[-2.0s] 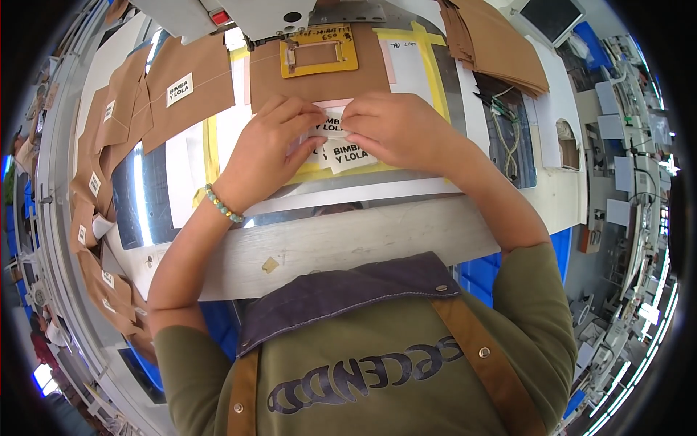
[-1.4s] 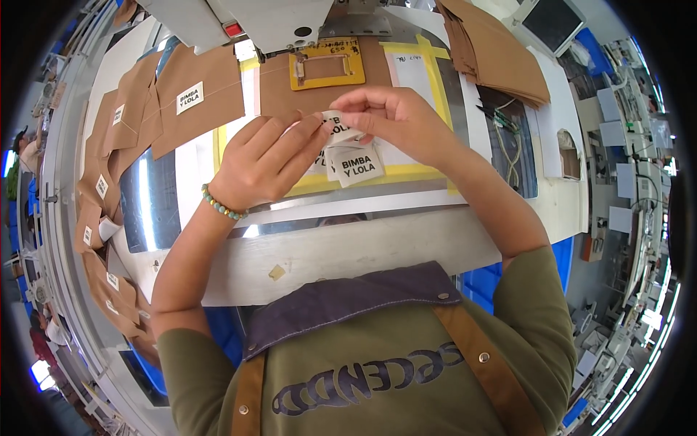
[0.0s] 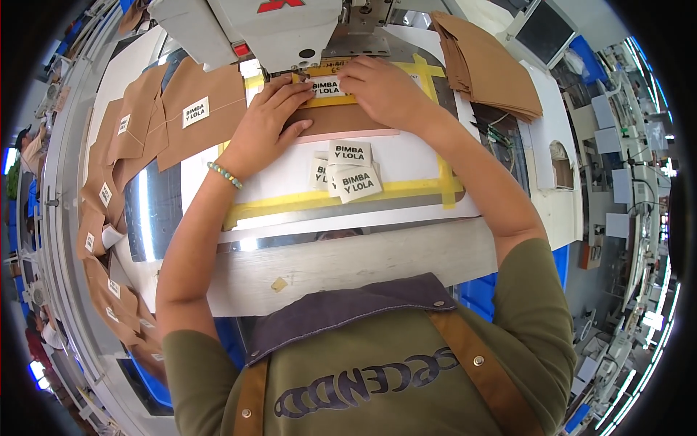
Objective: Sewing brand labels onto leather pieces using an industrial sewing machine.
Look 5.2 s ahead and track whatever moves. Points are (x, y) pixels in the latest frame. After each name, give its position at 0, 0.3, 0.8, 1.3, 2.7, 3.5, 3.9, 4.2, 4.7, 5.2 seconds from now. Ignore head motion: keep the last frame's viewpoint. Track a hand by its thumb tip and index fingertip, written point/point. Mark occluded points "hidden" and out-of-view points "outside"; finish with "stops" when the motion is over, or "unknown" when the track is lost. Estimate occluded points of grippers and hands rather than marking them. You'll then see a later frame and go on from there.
brown leather panel: (332, 109) (332, 109) (332, 109) (332, 109) (301, 105) (301, 103) (298, 89) (296, 93) (303, 95) (322, 107)
white BIMBA Y LOLA label: (326, 87) (322, 87) (325, 88) (323, 79) (296, 88) (296, 89) (294, 74) (292, 76) (300, 80) (314, 106)
left hand: (302, 122)/(309, 93) (294, 116)/(292, 87) (288, 127)/(290, 94) (282, 136)/(285, 102) (293, 124)/(297, 96) (296, 122)/(301, 94) (292, 110)/(291, 81) (262, 118)/(256, 84) (260, 117)/(264, 93) (270, 140)/(276, 124)
right hand: (356, 93)/(342, 88) (351, 98)/(333, 91) (348, 98)/(321, 94) (342, 92)/(318, 86) (423, 71)/(410, 67) (420, 71)/(407, 67) (414, 74)/(403, 72) (369, 111)/(357, 95) (352, 116)/(357, 101) (384, 138)/(378, 127)

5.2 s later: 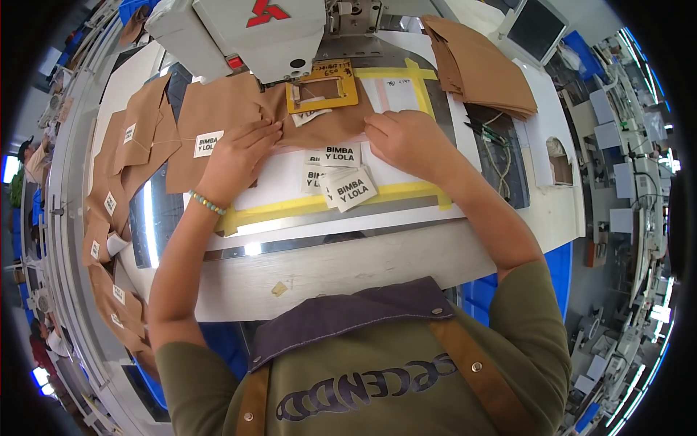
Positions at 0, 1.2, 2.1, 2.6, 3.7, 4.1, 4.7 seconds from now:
brown leather panel: (318, 114) (208, 110) (203, 113) stops
brown leather panel: (485, 65) (488, 65) (408, 91) (348, 115) (319, 113) stops
white BIMBA Y LOLA label: (310, 113) (201, 110) stops
left hand: (269, 147)/(274, 132) (211, 148)/(223, 125) (336, 141)/(352, 117) (276, 135)/(279, 130) (268, 169)/(270, 136) (273, 172)/(273, 138) (266, 165)/(268, 136)
right hand: (380, 142)/(374, 132) (480, 96)/(482, 88) (378, 143)/(365, 134) (395, 133)/(387, 116) (389, 161)/(380, 121) (388, 163)/(376, 127) (376, 158)/(370, 132)

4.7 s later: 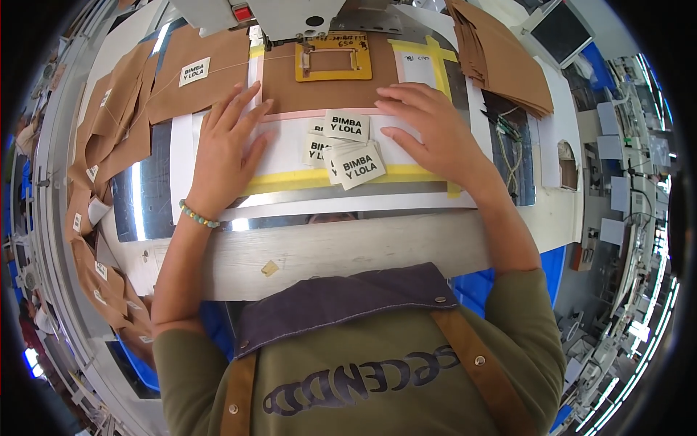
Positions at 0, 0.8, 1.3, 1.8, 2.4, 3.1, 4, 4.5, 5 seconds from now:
brown leather panel: (329, 83) (329, 83) (329, 83) (329, 83) (329, 83) (329, 83) (340, 63) (310, 74) (306, 81)
white BIMBA Y LOLA label: (346, 125) (341, 105) (328, 62) (334, 62) (328, 62) (327, 60) (328, 48) (300, 60) (297, 64)
left hand: (263, 133)/(268, 101) (313, 108)/(315, 79) (296, 96)/(303, 68) (307, 99)/(317, 68) (284, 89)/(288, 63) (278, 94)/(283, 68) (287, 93)/(293, 58) (291, 93)/(302, 66) (292, 95)/(302, 71)
right hand: (386, 135)/(381, 106) (352, 97)/(347, 88) (335, 49)/(335, 46) (357, 67)/(348, 61) (355, 75)/(325, 67) (349, 76)/(320, 66) (424, 40)/(417, 25) (423, 41)/(418, 32) (421, 43)/(416, 36)

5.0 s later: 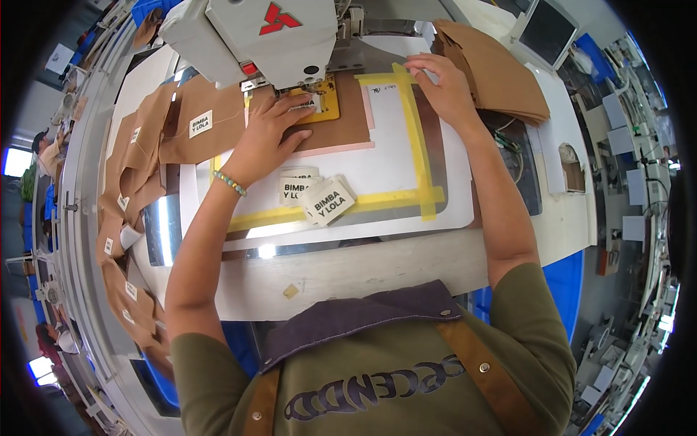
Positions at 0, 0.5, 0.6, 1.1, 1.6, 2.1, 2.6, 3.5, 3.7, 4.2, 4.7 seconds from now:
brown leather panel: (203, 125) (203, 125) (203, 125) (203, 125) (203, 125) (203, 125) (169, 133) (165, 146) stops
brown leather panel: (314, 120) (311, 116) (310, 112) (306, 107) (308, 108) (328, 114) (233, 117) stops
brown leather panel: hidden hidden hidden hidden hidden (499, 72) (499, 72) (482, 50) (474, 74) (386, 104) (349, 119)
white BIMBA Y LOLA label: (305, 105) (303, 102) (302, 98) (301, 92) (302, 92) (327, 103) (226, 123) (222, 112) (228, 109) stops
left hand: (304, 133)/(310, 110) (302, 133)/(307, 108) (302, 130)/(307, 103) (267, 128)/(259, 91) (261, 127)/(262, 101) (277, 138)/(279, 121) (186, 155)/(189, 140) (221, 130)/(213, 106) (259, 142)/(266, 118) (321, 150)/(329, 142) (282, 156)/(289, 142)
right hand: (413, 72)/(408, 66) (413, 74)/(408, 69) (413, 74)/(409, 69) (363, 121)/(351, 103) (366, 127)/(357, 104) (384, 135)/(384, 127) (408, 125)/(405, 118) (504, 78)/(503, 72) (448, 104)/(437, 94) (454, 45)/(455, 34) (495, 29)/(507, 39)

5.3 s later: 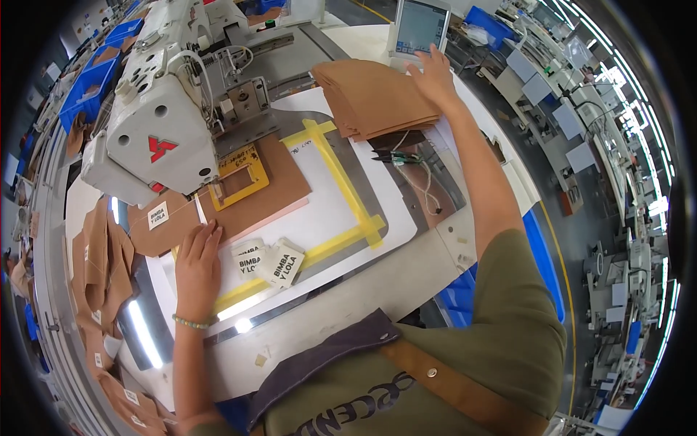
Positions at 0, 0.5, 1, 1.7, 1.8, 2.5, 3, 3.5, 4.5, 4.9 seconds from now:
brown leather panel: (259, 194) (259, 194) (259, 194) (246, 198) (242, 197) (241, 203) (242, 203) (242, 203) (237, 211) (237, 211)
left hand: (213, 253)/(217, 231) (214, 258)/(214, 237) (218, 261)/(216, 234) (220, 264)/(214, 234) (220, 262)/(212, 231) (224, 267)/(217, 234) (224, 265)/(214, 231) (221, 265)/(212, 234) (250, 275)/(244, 251) (272, 273)/(265, 249)
right hand: (403, 64)/(416, 52) (398, 59)/(418, 59) (330, 155)/(327, 122) (299, 239)/(281, 196) (299, 239)/(281, 196) (310, 225)/(296, 192) (307, 222)/(293, 188) (311, 226)/(294, 198) (297, 270)/(285, 256) (287, 258)/(289, 248)

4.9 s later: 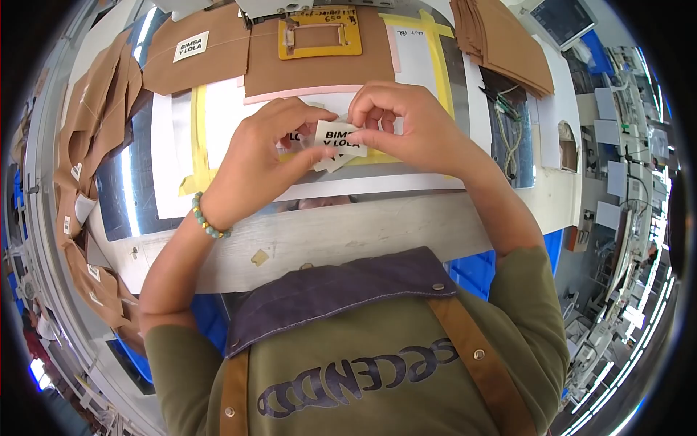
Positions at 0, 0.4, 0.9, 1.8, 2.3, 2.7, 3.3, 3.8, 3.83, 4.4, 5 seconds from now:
brown leather panel: (320, 61) (320, 61) (320, 61) (320, 61) (320, 61) (320, 61) (331, 36) (297, 53) (296, 54) (295, 54) (294, 39)
white BIMBA Y LOLA label: (341, 140) (333, 48) (319, 37) (316, 41) (316, 38) (315, 25) (317, 24) (283, 38) (282, 39) (280, 41) (280, 26)
left hand: (327, 152)/(331, 119) (280, 93)/(286, 65) (299, 78)/(304, 45) (264, 73)/(266, 38) (260, 75)/(266, 41) (262, 76)/(262, 42) (269, 72)/(275, 39) (277, 70)/(284, 48) (278, 70)/(284, 48) (279, 71)/(288, 49) (277, 63)/(286, 35)
right hand: (353, 142)/(362, 131) (344, 40)/(342, 38) (330, 31)/(328, 26) (339, 50)/(310, 45) (339, 52)/(308, 48) (328, 42)/(303, 36) (412, 3)/outside (413, 5)/outside (413, 5)/outside (408, 9)/(400, 6) (398, 13)/(388, 10)

